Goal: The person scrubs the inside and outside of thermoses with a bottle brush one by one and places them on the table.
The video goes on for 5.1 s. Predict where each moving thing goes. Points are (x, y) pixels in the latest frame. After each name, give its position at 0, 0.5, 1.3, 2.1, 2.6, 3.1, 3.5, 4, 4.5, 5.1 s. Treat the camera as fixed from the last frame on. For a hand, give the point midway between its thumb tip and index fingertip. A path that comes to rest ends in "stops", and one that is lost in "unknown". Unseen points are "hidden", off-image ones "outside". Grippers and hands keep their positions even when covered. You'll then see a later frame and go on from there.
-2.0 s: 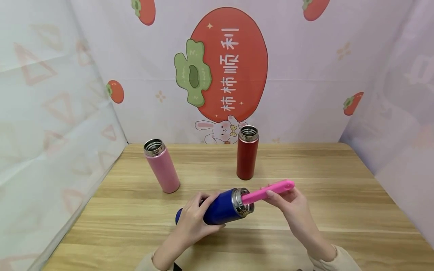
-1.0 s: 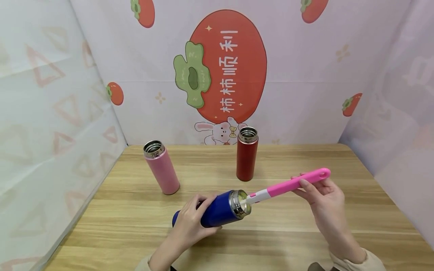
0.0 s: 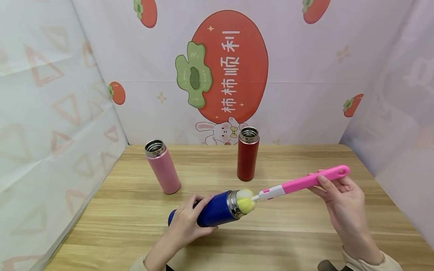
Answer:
blue thermos: (210, 210) (206, 212) (204, 212) (199, 210) (201, 211) (204, 211) (204, 210) (202, 207) (202, 206) (203, 210)
pink-handled sponge bottle brush: (277, 191) (283, 189) (292, 188) (313, 176) (298, 172) (290, 171) (288, 177) (293, 190) (299, 192) (304, 178)
left hand: (215, 213) (213, 214) (212, 214) (204, 212) (207, 214) (210, 213) (211, 211) (208, 209) (205, 209) (207, 213)
right hand: (322, 175) (329, 174) (342, 173) (365, 164) (345, 161) (338, 160) (337, 163) (339, 171) (343, 172) (350, 166)

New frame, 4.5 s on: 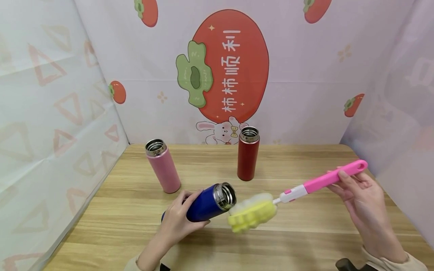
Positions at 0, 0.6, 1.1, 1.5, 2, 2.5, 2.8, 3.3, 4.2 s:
blue thermos: (202, 205) (204, 210) (206, 206) (206, 212) (210, 210) (217, 207) (219, 206) (216, 201) (215, 199)
pink-handled sponge bottle brush: (299, 191) (304, 178) (304, 177) (304, 180) (300, 173) (287, 152) (282, 149) (276, 168) (272, 179)
left hand: (206, 209) (207, 212) (209, 209) (204, 197) (203, 187) (208, 183) (210, 182) (203, 176) (202, 175)
right hand: (343, 171) (351, 166) (350, 166) (349, 167) (343, 157) (330, 137) (325, 136) (313, 150) (305, 154)

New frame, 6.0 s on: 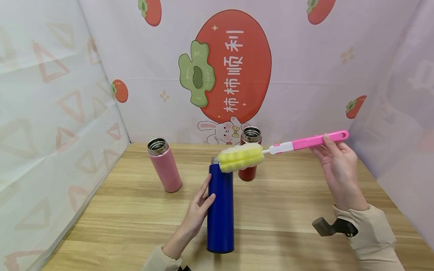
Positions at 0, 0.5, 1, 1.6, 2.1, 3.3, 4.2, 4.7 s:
blue thermos: (220, 207) (219, 201) (217, 198) (221, 204) (221, 211) (220, 211) (220, 202) (218, 199)
pink-handled sponge bottle brush: (285, 147) (277, 169) (272, 193) (273, 179) (276, 157) (288, 143) (277, 170) (274, 192)
left hand: (212, 185) (209, 180) (206, 178) (211, 184) (213, 189) (214, 189) (210, 182) (208, 180)
right hand: (327, 136) (313, 150) (303, 163) (306, 152) (313, 136) (331, 130) (315, 148) (304, 159)

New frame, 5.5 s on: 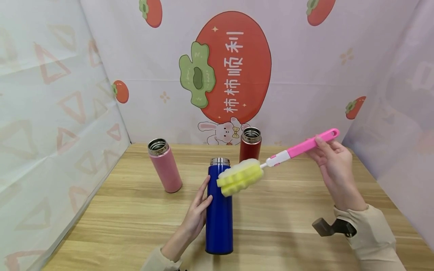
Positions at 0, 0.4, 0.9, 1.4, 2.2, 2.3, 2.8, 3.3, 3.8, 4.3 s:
pink-handled sponge bottle brush: (281, 157) (284, 150) (286, 145) (286, 145) (286, 153) (284, 157) (275, 186) (273, 193) (280, 165) (287, 153)
right hand: (317, 138) (324, 133) (328, 131) (328, 132) (327, 137) (323, 139) (306, 156) (301, 159) (317, 144) (328, 140)

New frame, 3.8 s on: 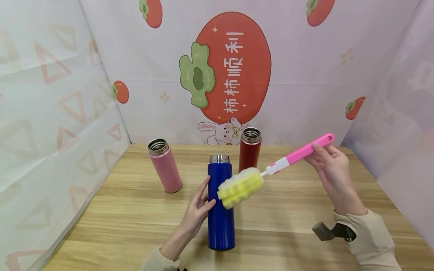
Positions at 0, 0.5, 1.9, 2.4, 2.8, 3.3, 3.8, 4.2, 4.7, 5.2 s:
blue thermos: (220, 203) (221, 206) (204, 182) (195, 175) (193, 175) (194, 171) (193, 171) (192, 173) (192, 176) (195, 176)
pink-handled sponge bottle brush: (279, 165) (286, 154) (290, 177) (284, 186) (279, 186) (265, 191) (264, 194) (275, 191) (281, 188) (271, 190)
left hand: (212, 188) (213, 190) (192, 172) (181, 168) (179, 167) (178, 165) (178, 166) (178, 167) stops
right hand: (316, 144) (328, 140) (329, 159) (321, 164) (315, 165) (301, 171) (300, 173) (312, 171) (317, 170) (306, 173)

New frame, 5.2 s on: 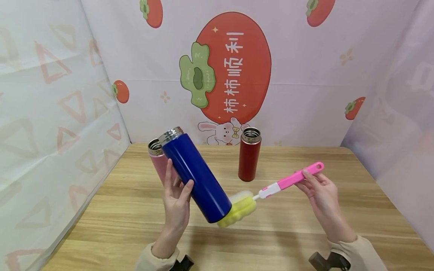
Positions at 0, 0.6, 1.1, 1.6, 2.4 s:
blue thermos: (195, 175) (197, 173) (194, 173) (195, 172) (201, 164)
pink-handled sponge bottle brush: (271, 190) (258, 198) (268, 198) (284, 192) (317, 195)
left hand: (179, 170) (183, 170) (182, 172) (186, 171) (197, 159)
right hand: (306, 173) (291, 177) (304, 178) (322, 178) (365, 189)

